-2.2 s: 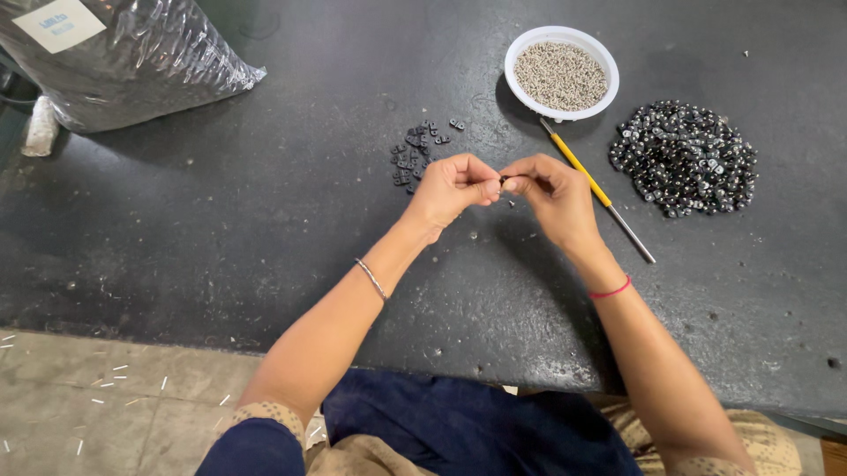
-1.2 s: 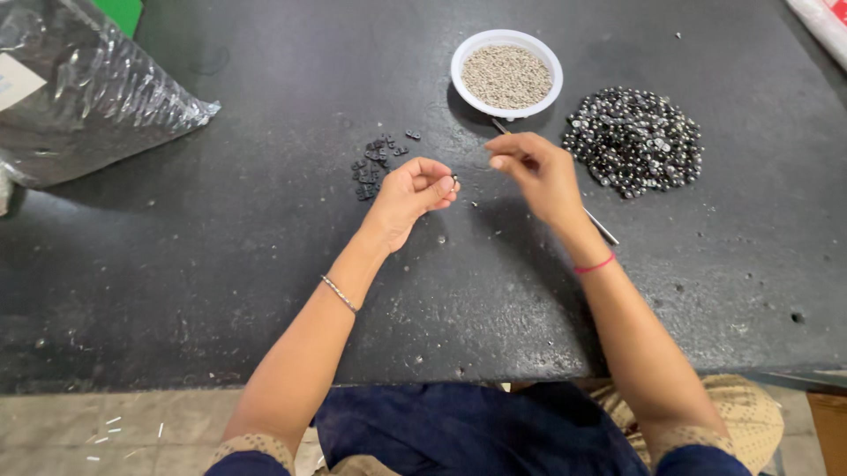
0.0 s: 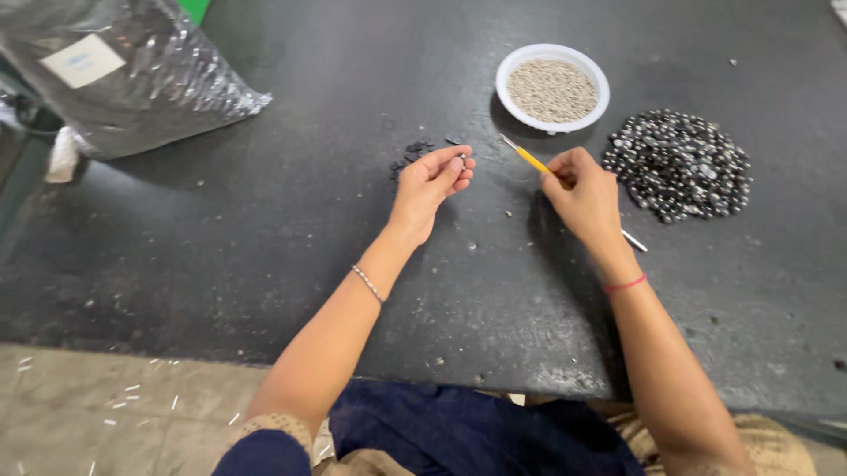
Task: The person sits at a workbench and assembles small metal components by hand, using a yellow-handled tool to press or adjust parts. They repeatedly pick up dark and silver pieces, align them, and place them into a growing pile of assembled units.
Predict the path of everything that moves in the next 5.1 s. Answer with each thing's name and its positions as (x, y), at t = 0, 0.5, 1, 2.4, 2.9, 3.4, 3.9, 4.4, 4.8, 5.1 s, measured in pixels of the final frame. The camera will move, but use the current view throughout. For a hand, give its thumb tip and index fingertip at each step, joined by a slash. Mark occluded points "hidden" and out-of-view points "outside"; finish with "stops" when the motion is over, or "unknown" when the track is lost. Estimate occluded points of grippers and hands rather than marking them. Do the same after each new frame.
yellow-handled metal tool: (574, 193) (549, 193) stops
left hand: (458, 162)/(468, 151) (457, 162)/(464, 153) (459, 162)/(465, 155) (464, 174)/(467, 163) stops
right hand: (545, 172)/(554, 168) (513, 185)/(517, 174) (512, 189)/(515, 176) (521, 190)/(523, 180) (531, 178)/(527, 180) (528, 181)/(528, 185) (518, 188)/(528, 182) (521, 189)/(529, 182) (519, 187)/(524, 186) (509, 194)/(522, 182)

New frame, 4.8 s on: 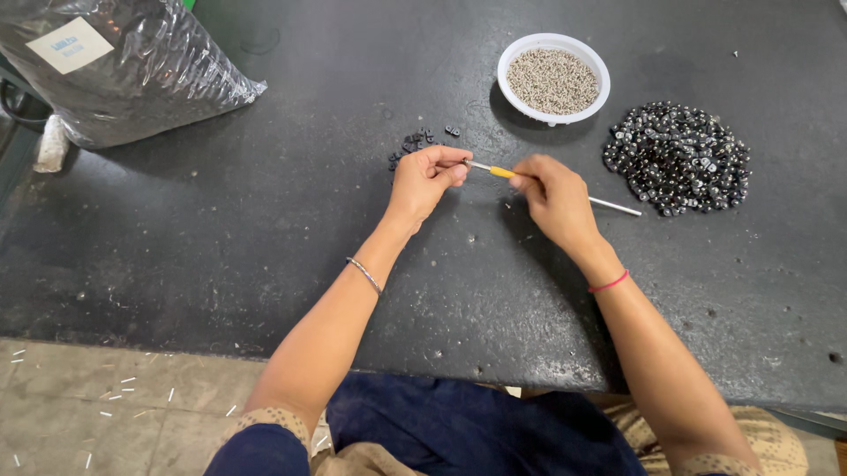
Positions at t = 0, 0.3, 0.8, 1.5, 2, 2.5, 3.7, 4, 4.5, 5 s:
yellow-handled metal tool: (553, 186) (552, 189) (578, 196) (585, 196) stops
small black plastic piece: hidden hidden hidden hidden hidden hidden (468, 169) (490, 181) (504, 182) (507, 187)
left hand: (463, 168)/(469, 156) (465, 168)/(470, 156) (467, 174)/(469, 149) (478, 185)/(474, 154) (476, 177)/(480, 155) (435, 132)/(437, 114) (464, 179)/(458, 174) (489, 187)/(488, 165) (498, 189)/(496, 182) (500, 195)/(499, 189)
right hand: (518, 179)/(522, 177) (507, 185)/(520, 174) (545, 165)/(551, 148) (667, 130)/(666, 126) (628, 147)/(671, 118) (586, 183)/(591, 159) (508, 193)/(508, 188) (514, 189)/(514, 183) stops

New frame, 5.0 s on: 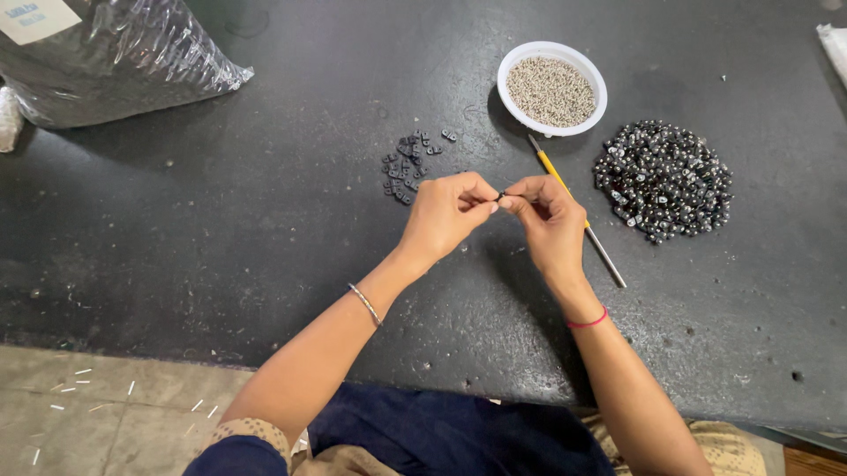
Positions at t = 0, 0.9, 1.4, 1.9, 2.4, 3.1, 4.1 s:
yellow-handled metal tool: (576, 210) (576, 210) (576, 210) (577, 205) (546, 201) (551, 207) (535, 214)
small black plastic piece: (500, 197) (510, 188) (481, 168) (471, 152) (455, 151) (453, 170) (452, 173)
left hand: (493, 206)/(492, 199) (502, 197)/(504, 185) (471, 163)/(471, 160) (460, 148)/(461, 151) (447, 146)/(454, 140) (452, 162)/(455, 155) (453, 165)/(453, 159)
right hand: (506, 197)/(512, 191) (516, 192)/(518, 183) (528, 180)/(525, 175) (562, 185)/(569, 182) (515, 190)/(516, 175) (517, 197)/(516, 186) (508, 201)/(511, 195)

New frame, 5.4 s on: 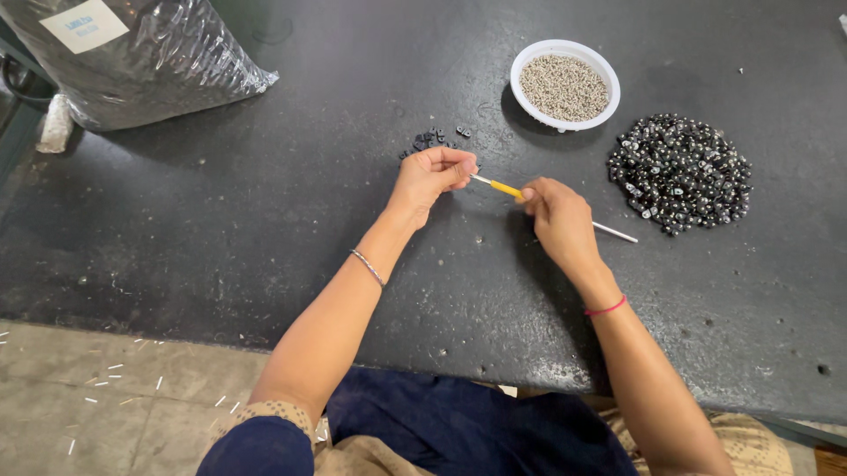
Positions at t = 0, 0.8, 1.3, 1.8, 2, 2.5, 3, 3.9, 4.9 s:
yellow-handled metal tool: (553, 208) (593, 220) (548, 234) (548, 234) (548, 234) (548, 234) (548, 234) (604, 234) (645, 225)
small black plastic piece: (471, 173) (468, 139) (472, 138) (471, 139) (473, 139) (476, 145) (471, 151) (474, 173) (493, 188)
handful of small silver screws: hidden hidden hidden (557, 87) (571, 83) (556, 121) (521, 172) (533, 172) (533, 172)
left hand: (471, 164)/(472, 160) (462, 141)/(466, 139) (466, 136)/(472, 135) (467, 132)/(474, 132) (468, 131)/(474, 132) (471, 136)/(478, 135) (468, 142)/(474, 143) (470, 165)/(476, 165) (492, 192)/(498, 185)
right hand: (528, 190)/(525, 191) (568, 212)/(570, 200) (573, 92)/(589, 78) (549, 100)/(549, 78) (566, 87)/(562, 73) (561, 122)/(557, 115) (542, 180)/(523, 167) (560, 222)/(565, 211) (550, 203)/(555, 192)

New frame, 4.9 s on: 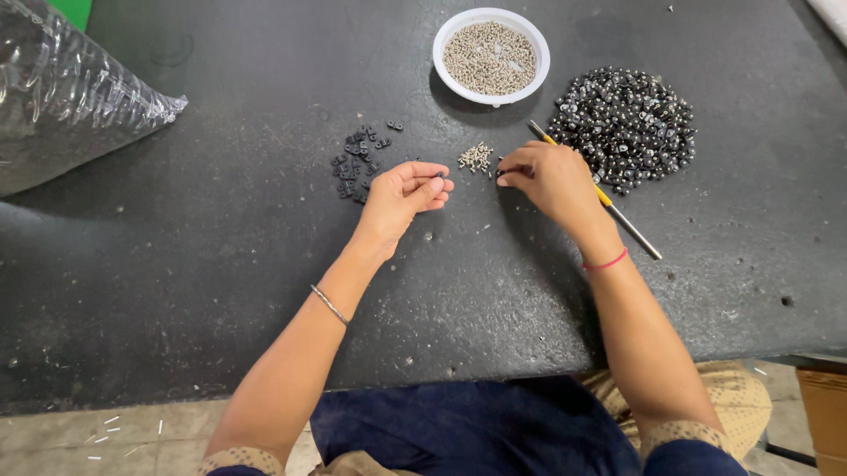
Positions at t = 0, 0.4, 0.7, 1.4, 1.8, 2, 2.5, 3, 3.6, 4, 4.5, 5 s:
small black plastic piece: (441, 176) (440, 177) (447, 176) (455, 179) (460, 184) (460, 185) (459, 185) (462, 180) hidden hidden hidden hidden
small black plastic piece: hidden hidden hidden (416, 160) (416, 160) (416, 160) (416, 160) (416, 160) (416, 160) (418, 160) (441, 167) (455, 169)
left hand: (439, 181)/(445, 172) (439, 184)/(444, 173) (442, 185)/(445, 174) (452, 187)/(448, 181) (457, 190)/(452, 188) (457, 192)/(452, 192) (456, 191)/(453, 185) (439, 180)/(443, 175) (418, 169)/(414, 150) (418, 165)/(413, 159) (438, 172)/(440, 159) (452, 176)/(451, 168)
right hand: (501, 180)/(504, 168) (495, 174)/(503, 172) (478, 171)/(479, 162) (463, 184)/(465, 175) (470, 184)/(463, 176) (470, 185)/(466, 179) (466, 184)/(464, 181) (471, 171)/(469, 168) (585, 113)/(579, 99) (510, 162)/(510, 146) (497, 151)/(500, 147) (463, 176)/(469, 166)

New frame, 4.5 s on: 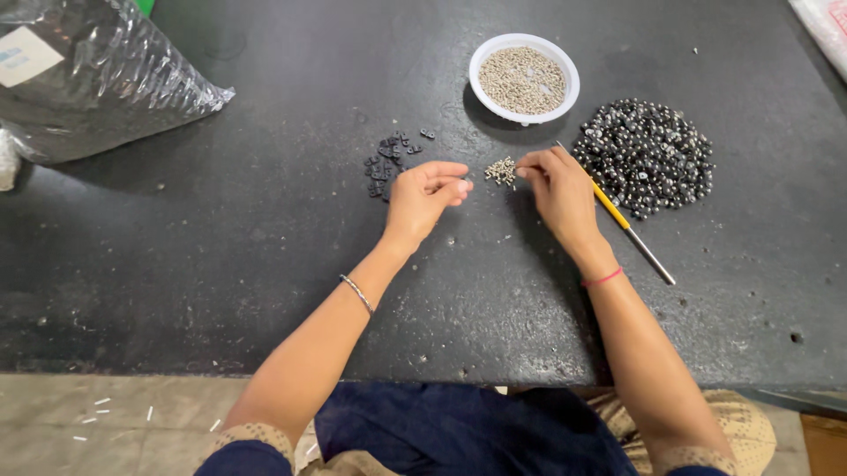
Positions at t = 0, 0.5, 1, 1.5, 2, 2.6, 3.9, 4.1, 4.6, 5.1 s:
small black plastic piece: (466, 178) (480, 182) (487, 188) (489, 192) (453, 164) (475, 180) (483, 188) (484, 189) (489, 192) (493, 196)
left hand: (462, 183)/(465, 171) (476, 189)/(475, 181) (482, 193)/(482, 186) (483, 198)/(485, 191) (450, 168)/(443, 167) (472, 187)/(473, 177) (478, 197)/(476, 190) (481, 195)/(478, 190) (483, 200)/(484, 195) (489, 202)/(488, 197)
right hand: (521, 169)/(524, 165) (487, 189)/(494, 180) (495, 189)/(495, 179) (498, 187)/(497, 189) (527, 187)/(526, 178) (515, 191)/(517, 187) (492, 194)/(494, 186) (494, 193)/(493, 180) (496, 196)/(490, 188) (495, 190)/(498, 189)

